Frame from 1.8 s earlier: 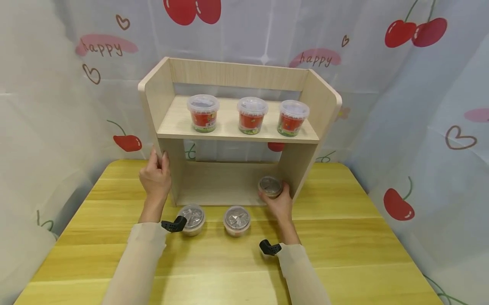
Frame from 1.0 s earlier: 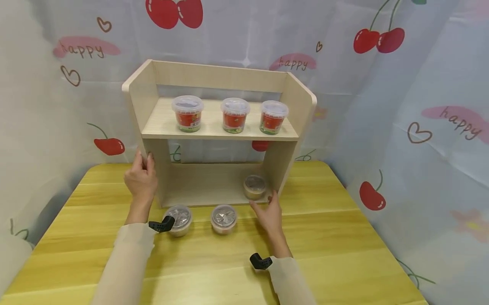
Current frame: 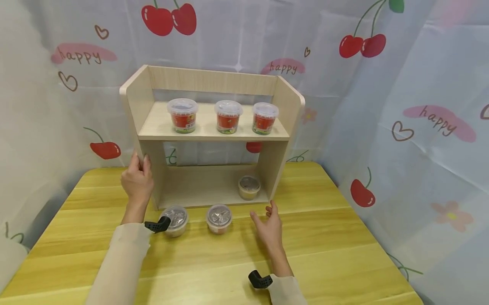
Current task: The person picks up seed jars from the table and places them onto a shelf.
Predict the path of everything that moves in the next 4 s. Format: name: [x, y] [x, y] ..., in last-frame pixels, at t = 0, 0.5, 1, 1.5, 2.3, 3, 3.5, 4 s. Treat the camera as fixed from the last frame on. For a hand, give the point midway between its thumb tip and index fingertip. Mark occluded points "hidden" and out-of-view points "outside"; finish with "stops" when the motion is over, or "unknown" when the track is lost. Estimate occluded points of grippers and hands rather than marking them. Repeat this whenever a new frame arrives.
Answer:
right hand: [264, 207] [259, 209] [250, 210] [243, 212] [232, 209] [227, 210] [224, 212] [222, 214]

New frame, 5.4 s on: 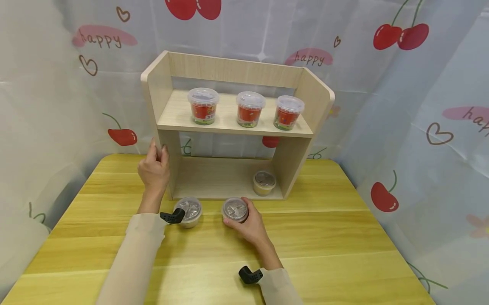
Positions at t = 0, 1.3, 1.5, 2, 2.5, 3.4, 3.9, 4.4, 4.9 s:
small seed jar with clear lid and orange label: [235, 211] [238, 194] [239, 194] [238, 192] [236, 189] [235, 184] [235, 182] stops
right hand: [236, 208] [239, 193] [239, 192] [238, 190] [237, 187] [236, 184] [236, 181] stops

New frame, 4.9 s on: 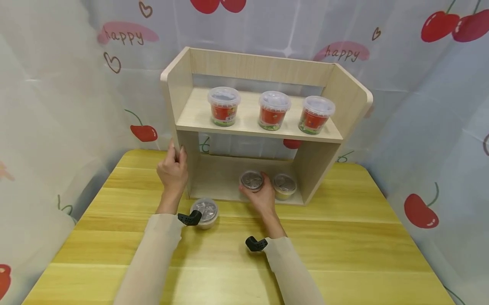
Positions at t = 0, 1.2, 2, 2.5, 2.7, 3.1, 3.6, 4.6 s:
right hand: [253, 180] [255, 183] [258, 189] [259, 193] [258, 196] [255, 199] [249, 202] [234, 207]

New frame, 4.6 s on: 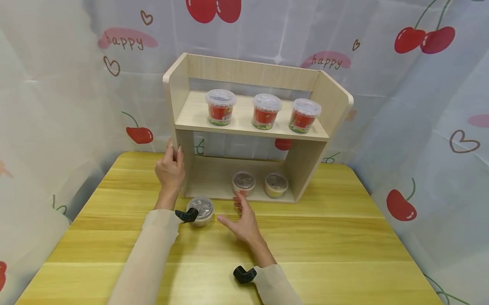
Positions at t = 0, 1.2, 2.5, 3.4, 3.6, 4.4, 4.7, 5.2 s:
right hand: [229, 204] [216, 207] [209, 208] [205, 209] stops

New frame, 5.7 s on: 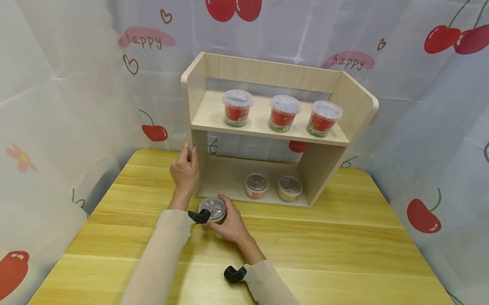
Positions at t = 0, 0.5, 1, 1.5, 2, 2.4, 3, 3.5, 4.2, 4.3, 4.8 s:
small seed jar with clear lid: [213, 210] [213, 210] [214, 205] [216, 202] [219, 196] [221, 191] [223, 188] [224, 185] [222, 184] stops
right hand: [214, 209] [214, 208] [216, 204] [218, 200] [220, 195] [222, 190] [225, 187] [226, 184] [224, 181] stops

